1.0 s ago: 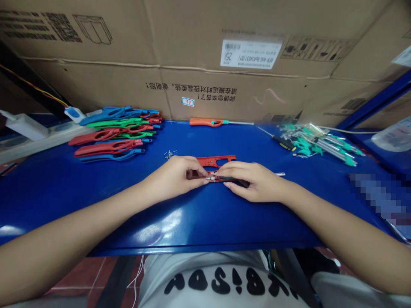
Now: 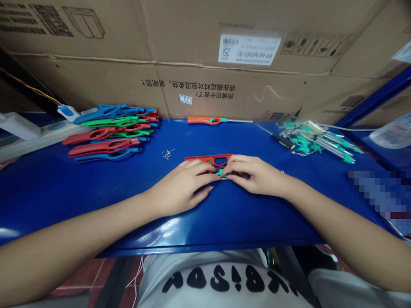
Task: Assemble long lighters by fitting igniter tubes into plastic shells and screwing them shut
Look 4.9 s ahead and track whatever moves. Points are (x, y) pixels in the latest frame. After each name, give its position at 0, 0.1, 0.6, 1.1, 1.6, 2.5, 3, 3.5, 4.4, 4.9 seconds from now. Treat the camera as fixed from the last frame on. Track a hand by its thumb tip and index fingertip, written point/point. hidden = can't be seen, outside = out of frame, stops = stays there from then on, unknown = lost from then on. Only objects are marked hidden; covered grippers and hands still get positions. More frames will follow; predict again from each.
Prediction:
red shell cover half: (209, 159) (209, 159) (210, 159) (218, 153) (219, 163) (214, 174) (214, 173) (214, 174) (215, 172) (218, 166)
left hand: (211, 188)/(222, 181) (211, 187)/(222, 182) (211, 188)/(224, 181) (208, 177)/(217, 169) (203, 171)/(212, 158) (204, 182)/(207, 175) (205, 180)/(209, 175) (204, 182)/(208, 175) (206, 180)/(210, 171) (212, 175)/(213, 172)
right hand: (230, 176)/(223, 179) (231, 176)/(224, 178) (234, 168)/(226, 169) (233, 162)/(235, 161) (235, 159)/(237, 159) (228, 180)/(223, 169) (230, 179)/(224, 169) (228, 181)/(222, 169) (229, 178)/(222, 169) (232, 168)/(231, 166)

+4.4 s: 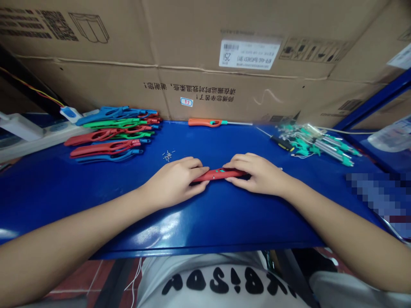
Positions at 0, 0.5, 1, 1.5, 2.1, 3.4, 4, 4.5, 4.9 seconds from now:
red lighter body with igniter tube: (218, 176) (220, 171) (223, 162) (220, 175) (219, 177) (218, 170) (217, 174) (218, 172) (218, 176)
red shell cover half: (215, 174) (218, 168) (222, 159) (217, 172) (217, 174) (214, 168) (213, 173) (215, 170) (214, 175)
left hand: (207, 182)/(211, 173) (212, 177)/(213, 173) (208, 169)/(213, 162) (212, 183)/(213, 167) (216, 185)/(216, 177) (214, 169)/(207, 182) (214, 172)/(207, 189) (209, 179)/(214, 172) (212, 181)/(216, 170)
right hand: (229, 180)/(222, 171) (232, 170)/(231, 168) (243, 165)/(243, 162) (234, 176)/(231, 169) (229, 179)/(227, 175) (237, 170)/(230, 166) (237, 173)/(230, 173) (236, 173)/(235, 171) (235, 175)/(236, 172)

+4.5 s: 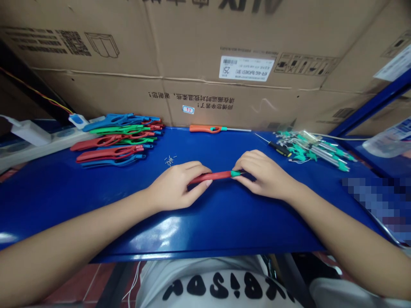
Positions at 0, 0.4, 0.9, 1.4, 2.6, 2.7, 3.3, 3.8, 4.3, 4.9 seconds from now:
red lighter body with igniter tube: (218, 176) (219, 180) (220, 182) (221, 184) (227, 187) stops
red shell cover half: (215, 175) (214, 179) (214, 182) (214, 184) (221, 187) stops
black and yellow screwdriver: (278, 148) (278, 148) (273, 144) (228, 140) (203, 134) (215, 138) (225, 150) (224, 150) (224, 151) (209, 166)
small screw: hidden hidden hidden hidden (170, 142) (186, 162) (204, 180) (204, 183) (204, 184) (209, 204)
left hand: (210, 183)/(215, 177) (213, 185)/(216, 175) (204, 189)/(209, 174) (201, 190)/(209, 179) (212, 200)/(219, 186) (213, 202)/(220, 185) (207, 184)/(206, 184) (208, 188)/(208, 188) (209, 190)/(208, 189) (212, 209)/(213, 211)
right hand: (235, 177)/(235, 176) (234, 180)/(235, 177) (265, 147)/(272, 143) (234, 142)/(234, 143) (220, 130)/(225, 132) (230, 124)/(234, 131) (232, 131)/(230, 143) (226, 139)/(229, 146) (225, 138)/(230, 145) (220, 176)/(213, 147)

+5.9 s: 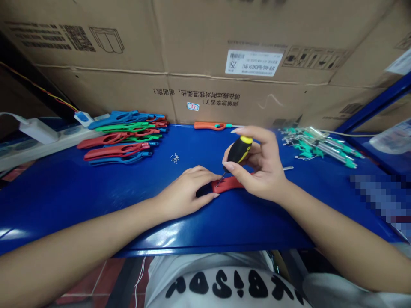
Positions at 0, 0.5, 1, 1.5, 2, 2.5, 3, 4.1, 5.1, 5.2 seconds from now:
right hand: (227, 166)/(234, 135) (228, 172)/(233, 137) (227, 173)/(226, 128) (227, 168)/(223, 127) (228, 165)/(225, 134) (238, 153)/(224, 124) (230, 167)/(222, 146) (243, 150)/(233, 137) (228, 159)/(228, 141) (234, 154)/(227, 133)

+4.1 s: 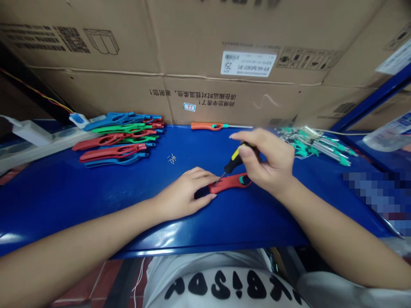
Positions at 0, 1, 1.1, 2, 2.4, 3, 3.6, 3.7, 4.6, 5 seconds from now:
red lighter body with igniter tube: (234, 181) (233, 182) (233, 182) (234, 182) (234, 182) (234, 183) (234, 183) (234, 186) (237, 193) (238, 188)
red shell cover half: (230, 181) (229, 182) (229, 182) (230, 182) (230, 182) (230, 182) (230, 183) (230, 185) (233, 191) (234, 188)
black and yellow screwdriver: (235, 160) (234, 155) (231, 154) (234, 161) (232, 160) (231, 159) (228, 161) (229, 162) (223, 170) (233, 155)
left hand: (215, 196)/(224, 182) (216, 196)/(223, 184) (216, 196)/(223, 184) (216, 195)/(223, 184) (216, 195)/(224, 184) (217, 195)/(223, 185) (217, 196)/(222, 187) (216, 196)/(223, 187) (222, 201)/(228, 194) (216, 198)/(225, 185)
right hand: (237, 150)/(227, 137) (223, 159)/(223, 141) (228, 154)/(221, 134) (228, 166)/(218, 148) (226, 164)/(216, 141) (226, 165)/(215, 144) (231, 162)/(213, 146) (226, 167)/(215, 151) (221, 165)/(207, 159) (231, 153)/(220, 132)

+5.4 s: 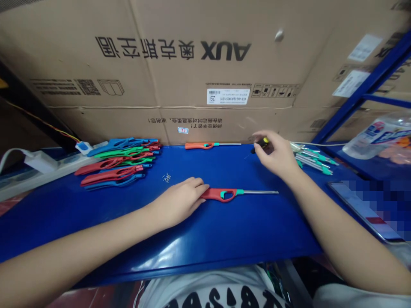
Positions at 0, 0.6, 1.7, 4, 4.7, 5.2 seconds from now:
red lighter body with igniter tube: (222, 195) (206, 151) (206, 150) (202, 151) stops
red shell cover half: (216, 194) (202, 150) (201, 150) (198, 151) stops
black and yellow screwdriver: (261, 145) (262, 156) stops
left hand: (204, 197)/(208, 191) (194, 154)/(195, 152) (195, 153)/(194, 150) unknown
right hand: (257, 145)/(253, 137) (261, 163)/(257, 154) (259, 160)/(255, 154) (239, 158)/(246, 168) (225, 190)/(216, 174) (230, 198)/(232, 194)

